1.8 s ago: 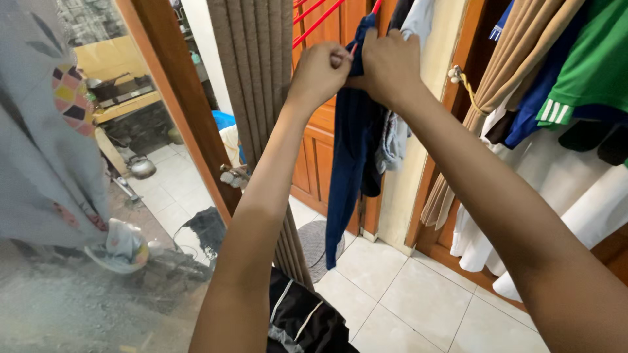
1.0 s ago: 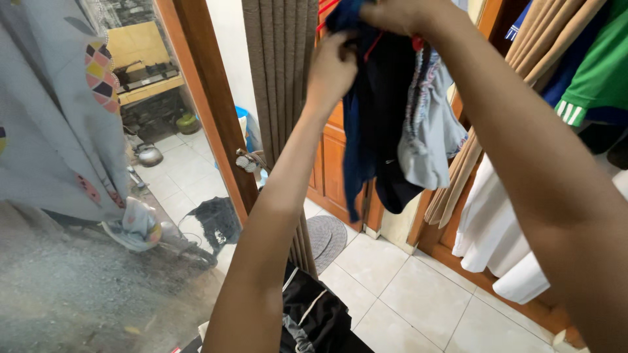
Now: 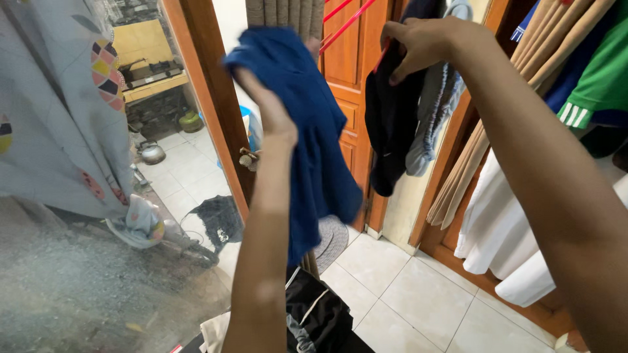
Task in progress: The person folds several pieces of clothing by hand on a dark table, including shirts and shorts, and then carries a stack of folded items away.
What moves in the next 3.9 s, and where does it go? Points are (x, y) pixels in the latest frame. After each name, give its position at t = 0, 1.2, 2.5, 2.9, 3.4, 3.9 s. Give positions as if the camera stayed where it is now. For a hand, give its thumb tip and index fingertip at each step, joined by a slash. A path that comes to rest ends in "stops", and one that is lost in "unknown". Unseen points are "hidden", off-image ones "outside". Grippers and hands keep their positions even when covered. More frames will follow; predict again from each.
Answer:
dark blue garment: (312, 137) (327, 164) (157, 123) (240, 139) (278, 191) (289, 191)
black shorts: (394, 113) (370, 112) (245, 123) (296, 104) (321, 107) (330, 113)
red plastic hanger: (383, 51) hidden hidden (340, 34) (364, 19) (359, 45)
left hand: (238, 64)/(289, 35) (355, 72)/(336, 53) (173, 65)/(199, 45) outside (303, 29)/(297, 20) (308, 17)/(289, 31)
right hand: (396, 77)/(388, 33) (348, 25)/(332, 21) unknown

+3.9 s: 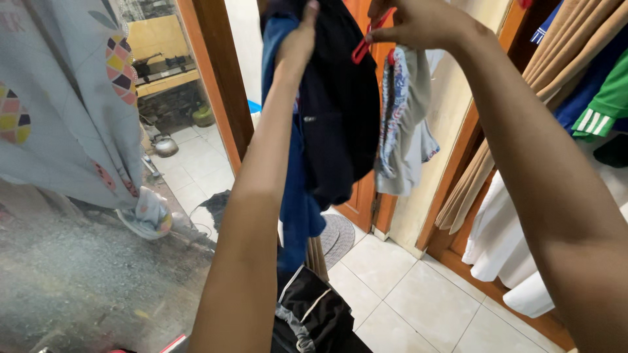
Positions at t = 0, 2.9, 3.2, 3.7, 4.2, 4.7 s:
dark blue garment: (296, 186) outside outside outside stops
black shorts: (339, 108) outside outside outside outside outside
light patterned shorts: (404, 123) hidden outside outside outside outside
left hand: (319, 9)/(299, 24) outside outside outside outside outside

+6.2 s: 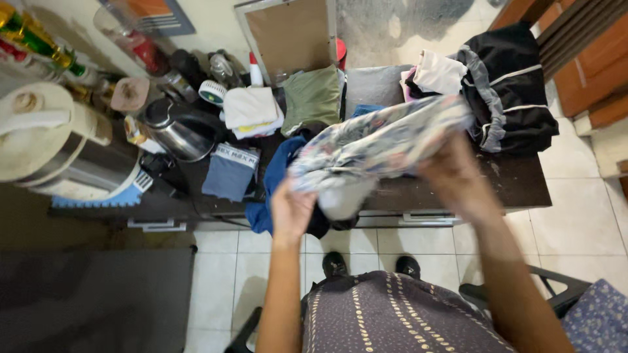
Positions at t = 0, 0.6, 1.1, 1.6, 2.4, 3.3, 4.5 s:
light patterned shorts: (373, 147) (333, 156) (477, 219) (512, 157) (587, 164) (594, 166) (434, 81)
left hand: (295, 177)/(306, 170) (368, 151)/(380, 143) (457, 190)/(461, 192) (441, 150)/(437, 138) (479, 145)/(481, 129) (450, 121)/(464, 104) (374, 48)/(384, 32)
right hand: (423, 167)/(432, 126) (428, 180)/(410, 172) (434, 206)/(422, 197) outside outside outside (534, 92)/(537, 94)

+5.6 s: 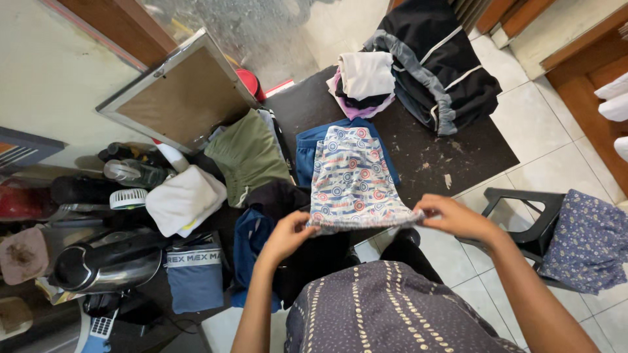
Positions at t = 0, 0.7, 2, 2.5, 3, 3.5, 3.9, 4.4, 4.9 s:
light patterned shorts: (355, 181) (344, 161) (343, 169) (347, 170) (348, 168) (323, 156) (252, 161) (235, 181) (231, 166)
left hand: (317, 228)/(317, 221) (299, 141)/(296, 134) (315, 208)/(316, 199) (328, 209)/(329, 201) (310, 222)/(298, 199) (330, 245)/(324, 236) (261, 200)/(278, 191) (229, 201)/(241, 186) (239, 199)/(226, 192)
right hand: (420, 223)/(416, 218) (387, 132)/(388, 130) (389, 179)/(395, 181) (387, 189)/(386, 195) (380, 178)/(378, 184) (351, 144)/(351, 131) (290, 124)/(285, 102) (276, 139)/(270, 130) (317, 144)/(316, 136)

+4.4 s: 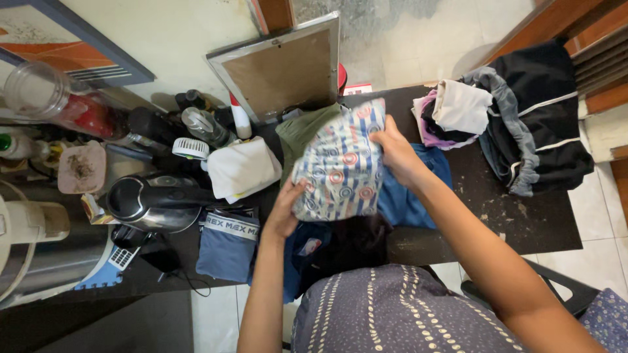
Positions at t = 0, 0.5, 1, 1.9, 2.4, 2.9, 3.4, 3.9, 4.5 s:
dark blue garment: (302, 250) (302, 250) (302, 250) (302, 250) (306, 256) (352, 281) (363, 227) stops
black shorts: (353, 240) (353, 240) (353, 240) (365, 256) (385, 278) (544, 261) outside outside outside
light patterned shorts: (341, 165) (314, 144) (333, 138) stops
folded shiny blue shorts: (417, 191) (417, 191) (410, 193) (542, 293) stops
left hand: (300, 178)/(311, 167) (293, 176)/(282, 164) (296, 193)/(273, 172) (344, 252)/(337, 243) (317, 252)/(310, 252) (361, 198)/(356, 193) (391, 180)/(387, 169) (444, 180)/(431, 182) outside
right hand: (370, 136)/(368, 124) (394, 154)/(395, 145) (425, 214)/(450, 189) (390, 262)/(390, 222) (428, 246)/(421, 238) (605, 206)/(592, 195) outside outside outside

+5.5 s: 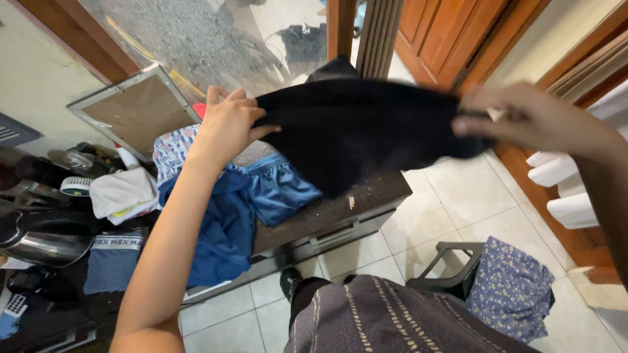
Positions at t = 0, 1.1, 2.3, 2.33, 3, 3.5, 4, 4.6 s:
black shorts: (358, 127) (330, 191) (295, 207) (295, 205) (296, 198) (298, 198) (289, 184) (259, 157)
left hand: (277, 132)/(262, 119) (240, 165)/(229, 151) (228, 246)/(230, 239) (228, 238)/(230, 232) (240, 170)/(237, 156) (256, 203)/(261, 204) (254, 194)/(261, 194) (252, 160)/(263, 146)
right hand: (464, 131)/(463, 126) (421, 179)/(429, 168) (349, 237)/(350, 234) (349, 230)/(351, 228) (360, 202)/(369, 196) (350, 219)/(364, 231) (327, 192)/(341, 188) (265, 130)/(270, 106)

